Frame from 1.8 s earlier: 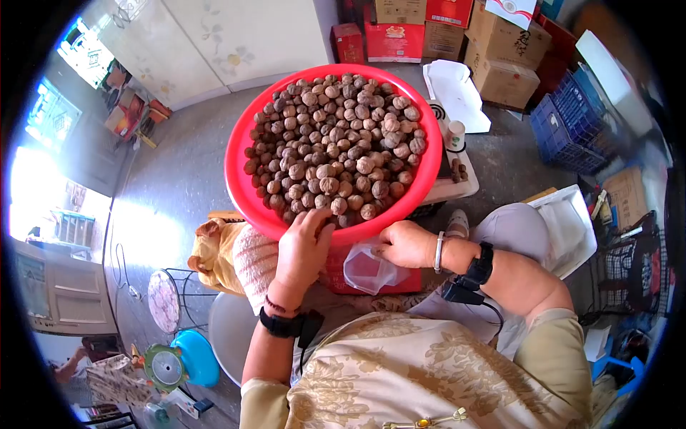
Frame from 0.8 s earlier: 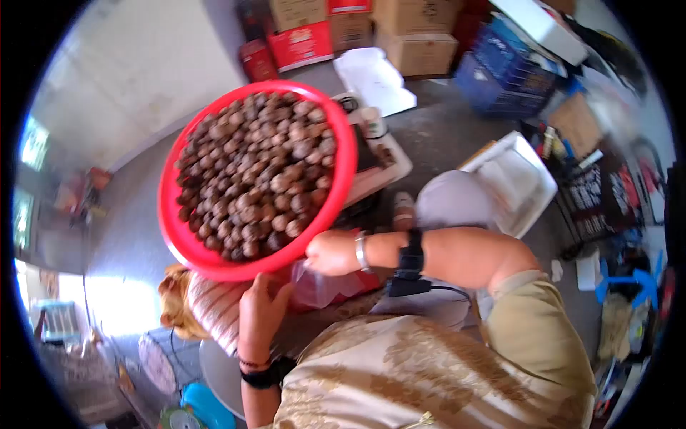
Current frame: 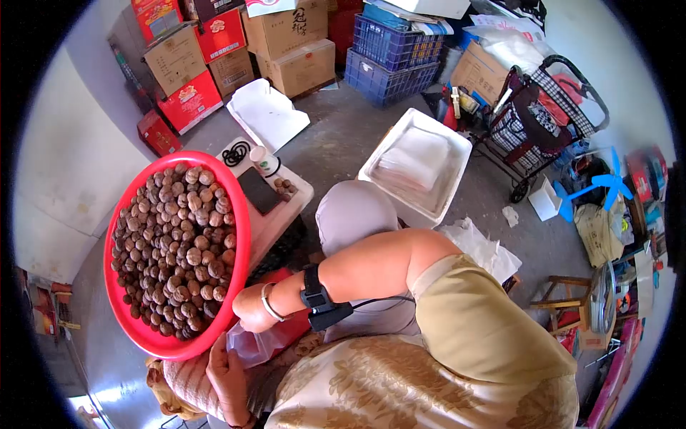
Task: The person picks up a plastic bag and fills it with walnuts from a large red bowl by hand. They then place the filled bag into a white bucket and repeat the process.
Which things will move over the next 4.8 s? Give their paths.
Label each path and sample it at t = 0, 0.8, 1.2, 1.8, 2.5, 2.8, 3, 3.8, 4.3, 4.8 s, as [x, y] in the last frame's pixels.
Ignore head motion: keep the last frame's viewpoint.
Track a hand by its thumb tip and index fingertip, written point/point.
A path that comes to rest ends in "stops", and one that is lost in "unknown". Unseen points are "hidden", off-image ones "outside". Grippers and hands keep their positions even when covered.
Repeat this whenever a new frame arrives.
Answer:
walnut: hidden hidden hidden hidden hidden [191, 324] [192, 322] [213, 338] hidden hidden
left hand: [230, 348]/[225, 329] [222, 359]/[218, 343] [223, 349]/[221, 339] [214, 299]/[211, 281] [225, 346]/[214, 335] [192, 328]/[183, 323] [192, 316]/[176, 308] [212, 341]/[203, 335] [207, 333]/[199, 332] [209, 306]/[200, 311]
right hand: [247, 319]/[255, 314] [240, 333]/[245, 327] [248, 324]/[255, 321] [254, 327]/[256, 321] [246, 323]/[254, 320] [246, 328]/[249, 320] stops

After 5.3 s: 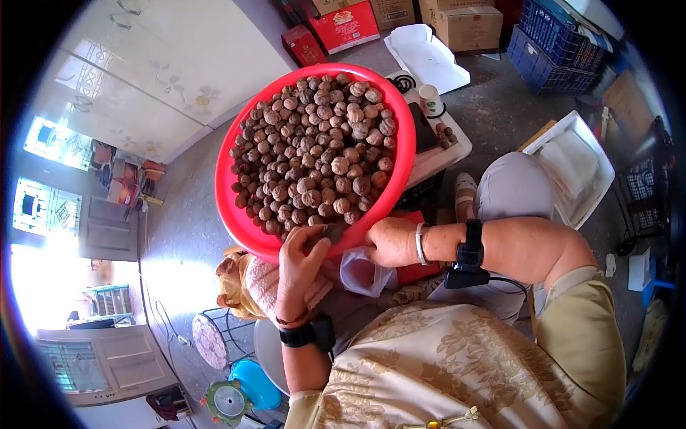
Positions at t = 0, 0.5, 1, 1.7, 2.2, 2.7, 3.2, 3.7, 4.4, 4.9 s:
walnut: hidden hidden [314, 222] [324, 232] hidden hidden hidden hidden hidden hidden
left hand: [325, 239]/[322, 227] [343, 264]/[339, 256] [320, 221]/[307, 214] [321, 226]/[317, 225] [343, 260]/[337, 253] [306, 243]/[299, 242] [302, 232]/[287, 240] [298, 246]/[291, 239] [328, 248]/[321, 241] [311, 207]/[304, 187]

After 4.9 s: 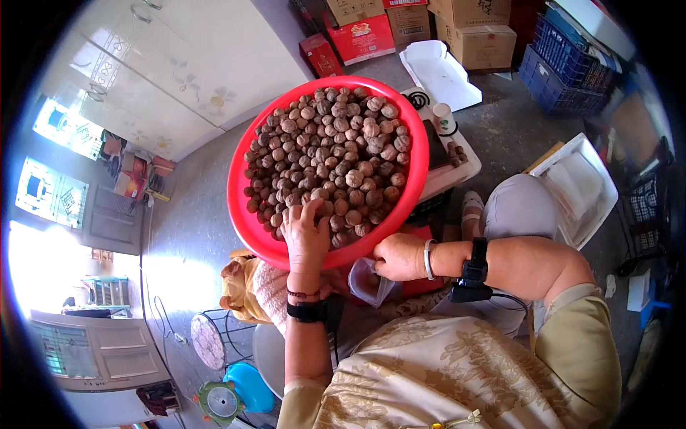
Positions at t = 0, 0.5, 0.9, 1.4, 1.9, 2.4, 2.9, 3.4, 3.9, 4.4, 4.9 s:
walnut: [325, 208] [322, 228] [341, 259] hidden hidden hidden hidden hidden hidden hidden hidden
walnut: hidden hidden hidden hidden [369, 187] [358, 218] [353, 268] hidden hidden hidden hidden
walnut: hidden hidden hidden hidden hidden hidden hidden hidden [377, 213] [359, 227] [355, 265]
left hand: [325, 217]/[319, 197] [324, 234]/[317, 229] [340, 265]/[336, 252] [351, 239]/[345, 228] [367, 205]/[374, 186] [351, 228]/[344, 213] [346, 273]/[340, 259] [356, 239]/[355, 226] [368, 222]/[378, 202] [352, 233]/[348, 219] [348, 270]/[342, 258]

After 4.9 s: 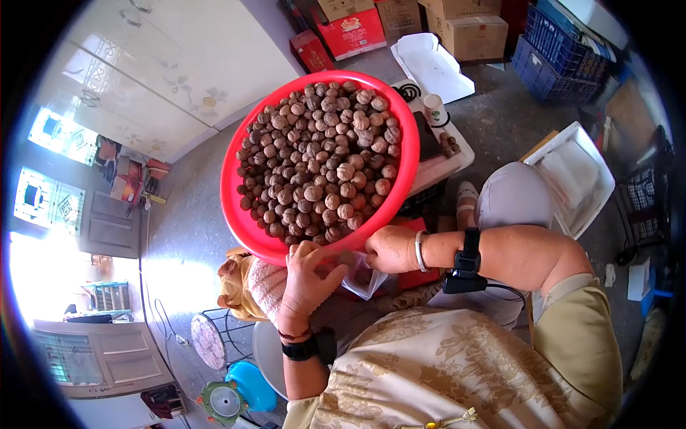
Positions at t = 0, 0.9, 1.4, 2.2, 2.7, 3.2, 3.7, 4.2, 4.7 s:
walnut: hidden [343, 214] [355, 269] hidden hidden hidden hidden hidden hidden
walnut: hidden hidden hidden hidden hidden [323, 221] [324, 218] [333, 249] hidden
left hand: [340, 264]/[334, 252] [343, 218]/[337, 205] [347, 270]/[337, 259] [346, 275]/[343, 278] [351, 275]/[347, 280] [321, 228]/[318, 218] [325, 218]/[317, 209] [332, 254]/[323, 242] [327, 248]/[320, 238]
right hand: [368, 260]/[372, 255] [368, 258]/[374, 253] [368, 254]/[375, 252] [372, 262]/[386, 257] [383, 264]/[389, 260] [375, 258]/[384, 255] [372, 253]/[383, 250] [370, 251]/[378, 249] [367, 249]/[377, 248]

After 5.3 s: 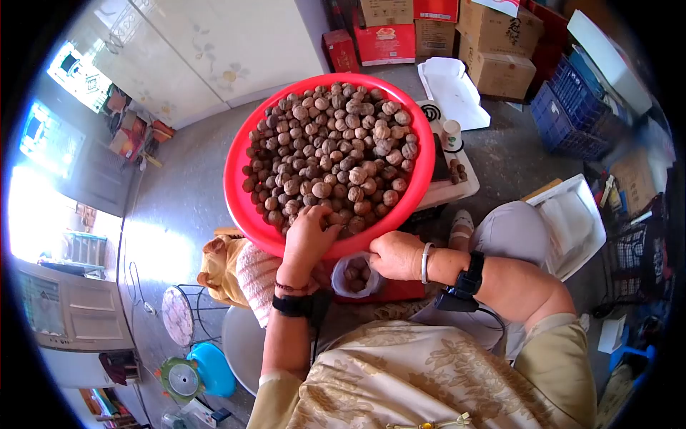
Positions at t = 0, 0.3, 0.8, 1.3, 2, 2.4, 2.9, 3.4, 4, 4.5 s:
walnut: [334, 220] [335, 233] [356, 266] hidden hidden hidden hidden hidden hidden hidden
walnut: hidden hidden hidden [307, 214] [309, 210] [333, 245] hidden hidden hidden hidden
walnut: hidden hidden hidden hidden hidden hidden hidden [290, 204] [322, 244] hidden
left hand: [336, 225]/[329, 207] [336, 235]/[331, 227] [345, 264]/[341, 247] [311, 216]/[305, 204] [311, 215]/[301, 208] [330, 250]/[324, 242] [305, 228]/[302, 219] [289, 211]/[291, 197] [317, 245]/[313, 233] [338, 275]/[325, 277]

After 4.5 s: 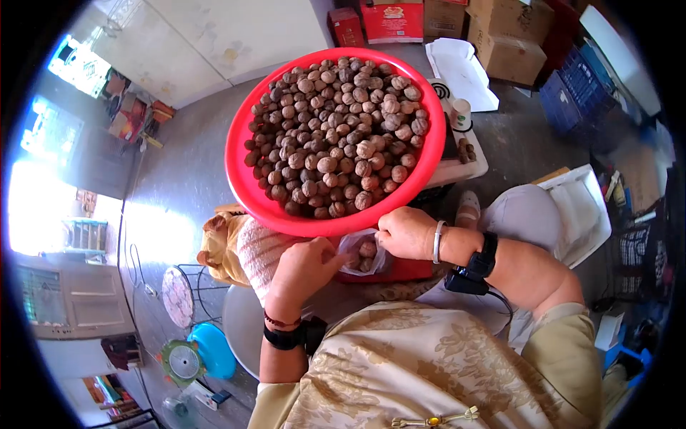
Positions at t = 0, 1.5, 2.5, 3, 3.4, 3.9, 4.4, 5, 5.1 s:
clear plastic bag: [363, 254] [363, 262] [359, 261] [360, 261] [359, 259] [360, 259] [359, 260] [355, 268] [355, 272]
walnut: hidden hidden [316, 202] [345, 243] hidden hidden hidden hidden hidden
walnut: hidden hidden hidden hidden hidden [327, 164] [346, 226] hidden hidden
left hand: [344, 252]/[330, 255] [345, 256]/[339, 259] [313, 210]/[303, 197] [338, 247]/[335, 229] [321, 209]/[316, 197] [332, 166]/[321, 151] [345, 224]/[337, 213] [341, 250]/[330, 239] [341, 252]/[335, 242]
right hand: [379, 234]/[389, 234] [378, 251]/[388, 250] [370, 242]/[380, 243] [370, 242]/[381, 243] [372, 240]/[380, 241] [372, 240]/[378, 239] [371, 242]/[381, 242] [367, 253]/[373, 249] [365, 254]/[370, 249]

